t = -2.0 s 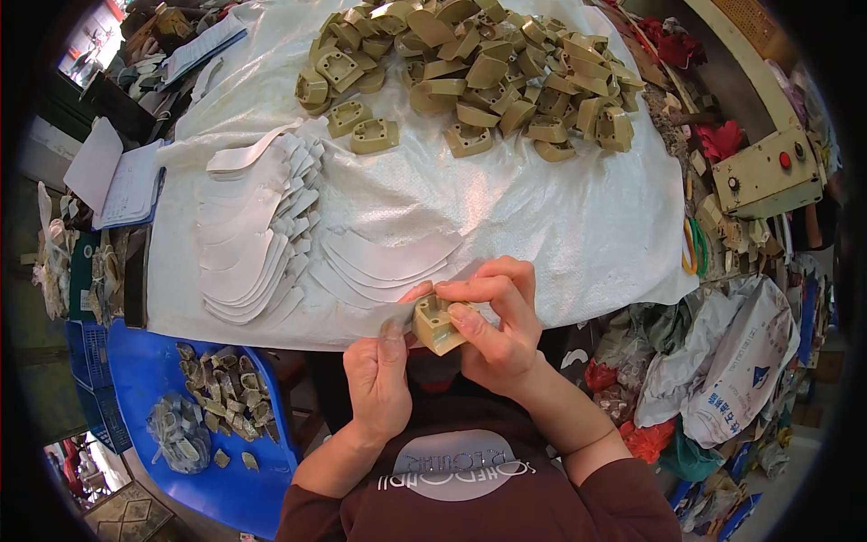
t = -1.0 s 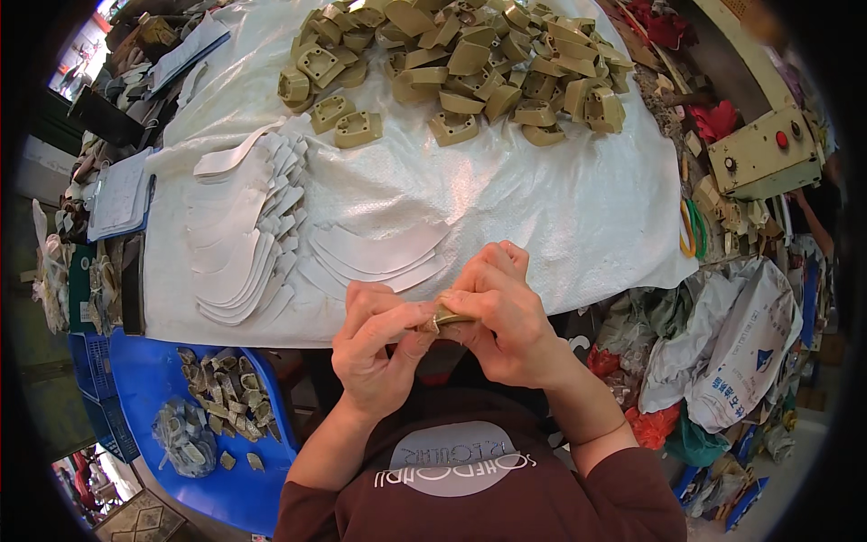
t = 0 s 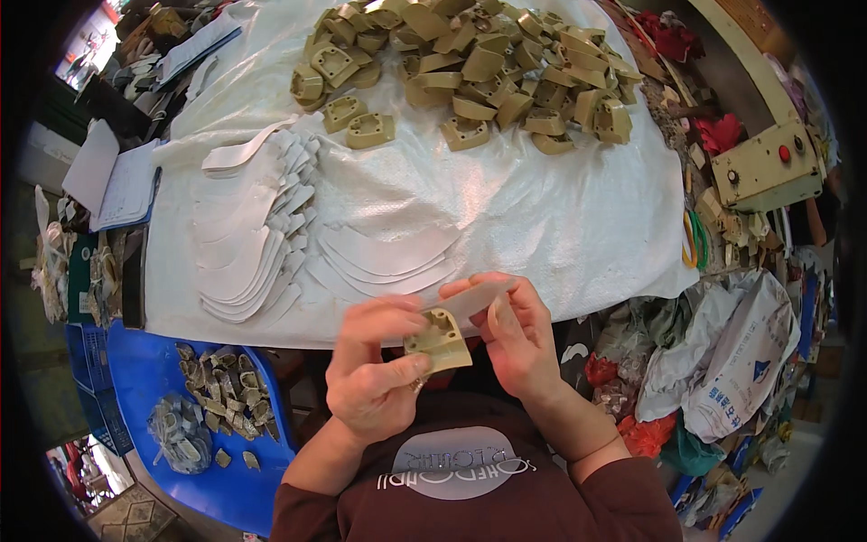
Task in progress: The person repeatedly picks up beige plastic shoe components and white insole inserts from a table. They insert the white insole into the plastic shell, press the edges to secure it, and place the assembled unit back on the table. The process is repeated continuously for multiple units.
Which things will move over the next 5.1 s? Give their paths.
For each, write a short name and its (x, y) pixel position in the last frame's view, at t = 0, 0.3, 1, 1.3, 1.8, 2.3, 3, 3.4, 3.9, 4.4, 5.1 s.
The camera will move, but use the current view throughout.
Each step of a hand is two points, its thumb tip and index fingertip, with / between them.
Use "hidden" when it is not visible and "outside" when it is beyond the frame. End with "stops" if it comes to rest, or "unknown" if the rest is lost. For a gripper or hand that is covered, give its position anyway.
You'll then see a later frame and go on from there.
beige plastic heel shell: (440, 341) (452, 332) (460, 341) (449, 323) (452, 319) (465, 319) (465, 352) (446, 334) (432, 312) (452, 319) (456, 328)
curved white-backed glitter strip: (471, 299) (475, 312) (469, 330) (463, 317) (464, 306) (472, 302) (452, 328) (439, 313) (409, 308) (454, 339) (458, 301)
left hand: (442, 357)/(426, 361) (443, 356)/(441, 355) (451, 351)/(445, 358) (439, 333)/(430, 329) (449, 330)/(440, 322) (461, 346)/(459, 343) (429, 345)/(444, 266) (424, 321)/(418, 261) (348, 318)/(395, 247) (470, 346)/(449, 284) (464, 337)/(442, 300)
right hand: (495, 303)/(471, 289) (500, 315)/(469, 302) (470, 350)/(454, 297) (465, 318)/(453, 274) (458, 322)/(464, 308) (473, 345)/(456, 279) (464, 316)/(442, 311) (455, 337)/(424, 296) (478, 304)/(424, 283) (480, 315)/(467, 286) (483, 297)/(454, 295)

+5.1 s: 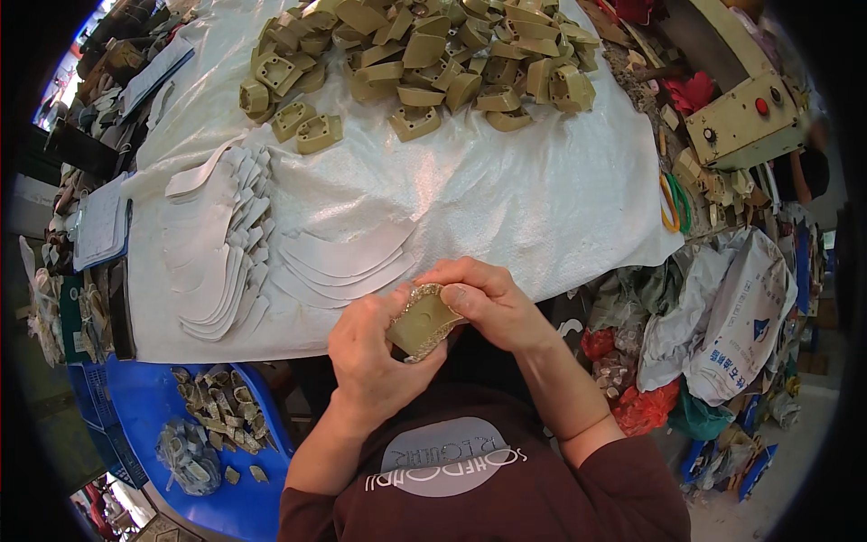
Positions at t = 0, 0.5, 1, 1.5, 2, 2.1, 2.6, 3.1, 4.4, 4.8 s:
beige plastic heel shell: (423, 322) (407, 310) (276, 351) hidden hidden hidden hidden hidden hidden hidden
curved white-backed glitter strip: (421, 294) (420, 327) (285, 337) hidden hidden hidden hidden hidden hidden hidden
beige plastic heel shell: hidden hidden hidden hidden hidden hidden hidden (506, 101) (421, 322) (411, 322)
curved white-backed glitter strip: (347, 251) (347, 251) (347, 251) (347, 251) (416, 158) (403, 210) (363, 284) (358, 291) (377, 295) (357, 310)
beige plastic heel shell: hidden hidden hidden hidden hidden hidden hidden (506, 94) (465, 154) (465, 154)
beige plastic heel shell: hidden hidden hidden hidden hidden hidden hidden (502, 109) (467, 172) (467, 172)
left hand: (435, 329)/(403, 296) (425, 309)/(385, 284) (296, 348)/(253, 328) (214, 381)/(183, 367) (342, 318)/(339, 282) (353, 321)/(341, 273) (335, 279)/(368, 248) (332, 287)/(367, 262) (365, 307)/(401, 279) (365, 313)/(403, 283)
right hand: (445, 288)/(417, 289) (423, 296)/(405, 264) (381, 302)/(368, 264) (391, 253)/(374, 248) (439, 205)/(443, 194) (445, 233)/(444, 226) (503, 115)/(494, 97) (512, 118)/(522, 99) (428, 309)/(434, 302) (423, 317)/(421, 309)

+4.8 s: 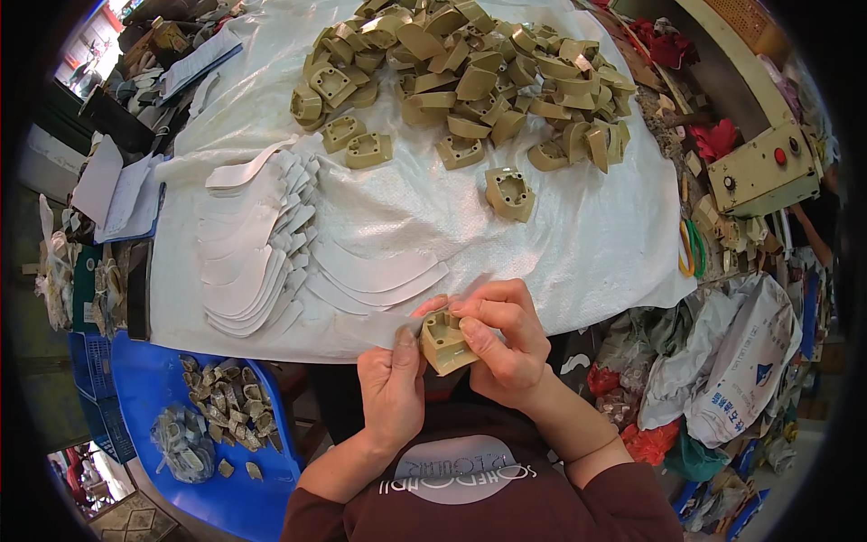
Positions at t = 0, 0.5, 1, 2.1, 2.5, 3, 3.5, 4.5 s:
beige plastic heel shell: (447, 341) (438, 317) (444, 314) (439, 355) (454, 343) (449, 343) (446, 338) (462, 337)
curved white-backed glitter strip: (396, 325) (406, 321) (428, 316) (464, 314) (466, 327) (466, 340) (461, 332) (469, 318)
left hand: (405, 329)/(440, 304) (397, 330)/(409, 311) (430, 336)/(424, 313) (436, 373)/(427, 374) (447, 364)/(447, 368) (441, 353)/(431, 358) (444, 347)/(431, 345) (456, 365)/(453, 352)
right hand: (456, 338)/(461, 331) (459, 343)/(446, 326) (462, 326)/(451, 312) (491, 313)/(468, 302) (496, 329)/(463, 324) (473, 330)/(453, 305) (466, 326)/(454, 278) (471, 356)/(463, 287)

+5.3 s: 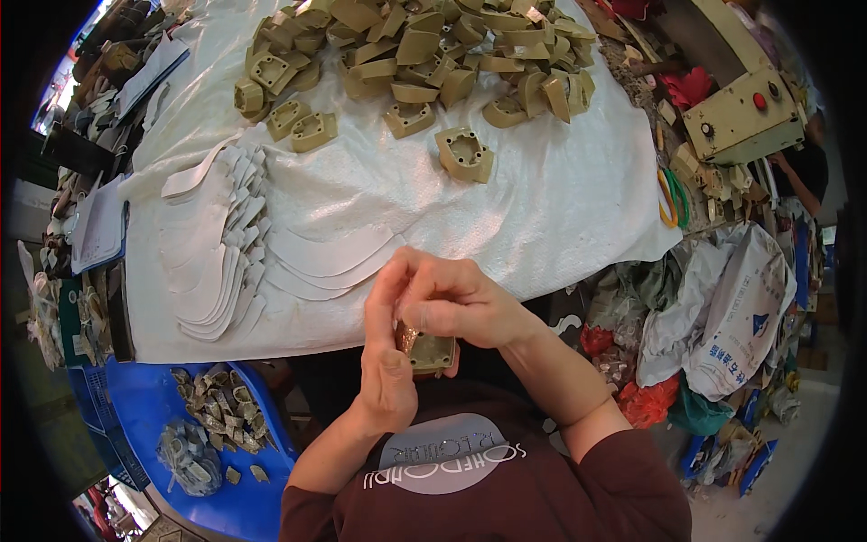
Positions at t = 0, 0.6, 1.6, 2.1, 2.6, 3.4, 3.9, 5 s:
beige plastic heel shell: (431, 348) (390, 313) (413, 319) (415, 309) (355, 316) hidden hidden hidden
curved white-backed glitter strip: (409, 335) (382, 296) (415, 338) (431, 328) (375, 305) hidden hidden hidden
beige plastic heel shell: (463, 150) (463, 150) (463, 150) (463, 150) (463, 150) (463, 150) (463, 150) (506, 219)
curved white-backed glitter strip: (332, 252) (332, 252) (332, 252) (332, 252) (332, 252) (332, 252) (448, 136) (352, 273)
left hand: (384, 353)/(396, 256) (367, 314)/(357, 255) (416, 337)/(399, 288) (437, 314)/(392, 300) (368, 327)/(321, 309) (341, 319)/(343, 296) (344, 324)/(337, 279) (343, 269)/(385, 247)
right hand: (412, 314)/(401, 319) (418, 333)/(390, 270) (420, 294)/(418, 290) (430, 273)/(409, 266) (381, 312)/(368, 265) (373, 249)/(360, 243) (489, 195)/(488, 178) (514, 231)/(518, 193)

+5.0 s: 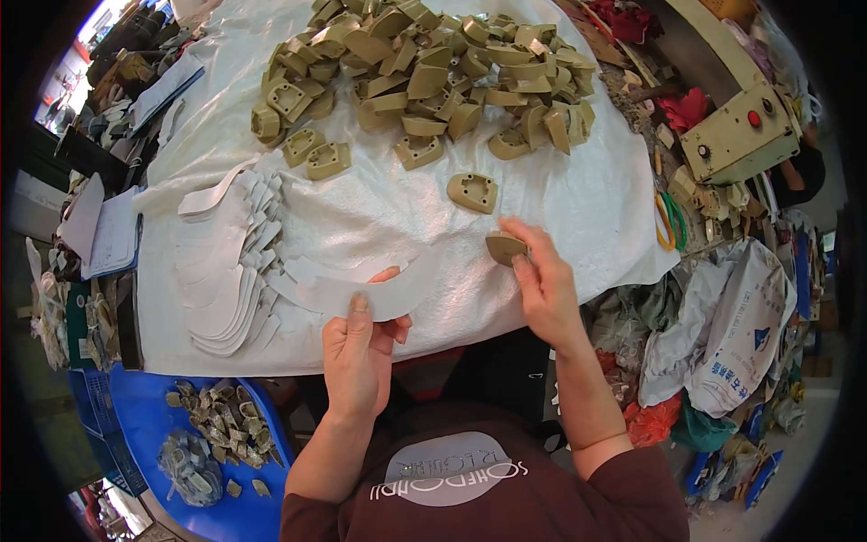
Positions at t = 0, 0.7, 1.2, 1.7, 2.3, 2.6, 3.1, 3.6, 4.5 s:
beige plastic heel shell: (507, 248) (417, 347) (407, 330) (407, 315) (426, 356) (375, 327) (417, 358) (418, 338) (413, 331)
curved white-backed glitter strip: (363, 298) (368, 323) (367, 329) (391, 325) (415, 349) (402, 296) (439, 324) (430, 325) (431, 318)
left hand: (356, 295)/(393, 275) (370, 331)/(402, 300) (357, 338)/(377, 306) (382, 338)/(387, 318) (422, 347)/(408, 347) (385, 347)/(374, 349) (415, 375)/(408, 377) (421, 360)/(417, 361) (418, 336)/(405, 327)
right hand: (514, 259)/(517, 223) (424, 336)/(425, 331) (422, 331)/(414, 318) (437, 334)/(412, 308) (434, 370)/(411, 345) (415, 365)/(410, 333) (466, 312)/(436, 313) (450, 342)/(421, 322) (425, 337)/(422, 313)

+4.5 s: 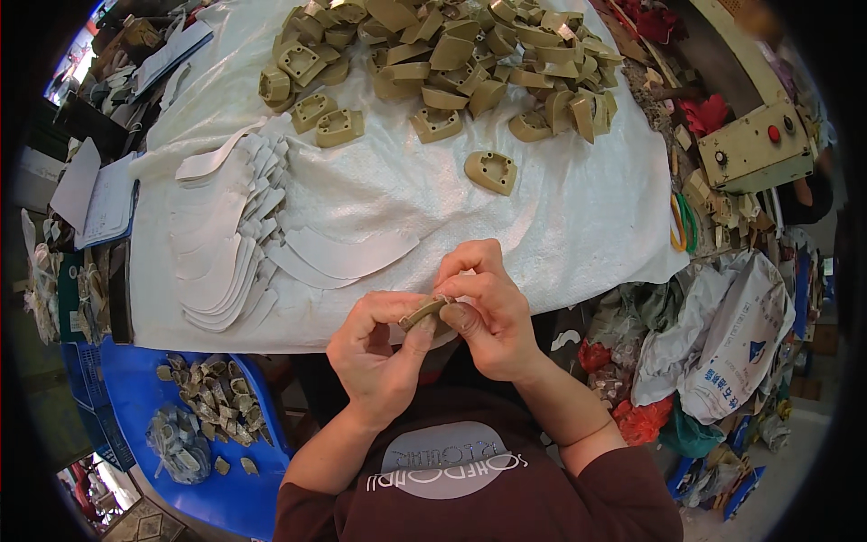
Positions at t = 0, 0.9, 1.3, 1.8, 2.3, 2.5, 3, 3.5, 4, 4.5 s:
beige plastic heel shell: (424, 313) (449, 296) (424, 332) (418, 328) (407, 308) (410, 305) (432, 323) (437, 320) (420, 310) (226, 368)
curved white-backed glitter strip: (442, 299) (426, 291) (407, 303) (405, 307) (384, 300) (402, 291) (429, 342) (453, 335) (428, 281) (232, 359)
left hand: (428, 318)/(415, 308) (437, 371)/(429, 308) (407, 326)/(407, 265) (395, 321)/(382, 253) (346, 304)/(372, 241) (420, 334)/(367, 237) (427, 341)/(421, 286) (453, 326)/(414, 298) (437, 312)/(395, 298) (243, 373)/(210, 363)
right hand: (436, 320)/(435, 294) (452, 340)/(456, 257) (429, 345)/(424, 296) (436, 334)/(398, 293) (455, 303)/(412, 261) (428, 322)/(440, 254) (451, 281)/(442, 291) (457, 282)/(436, 280) (428, 305)/(427, 262) (390, 270)/(379, 247)

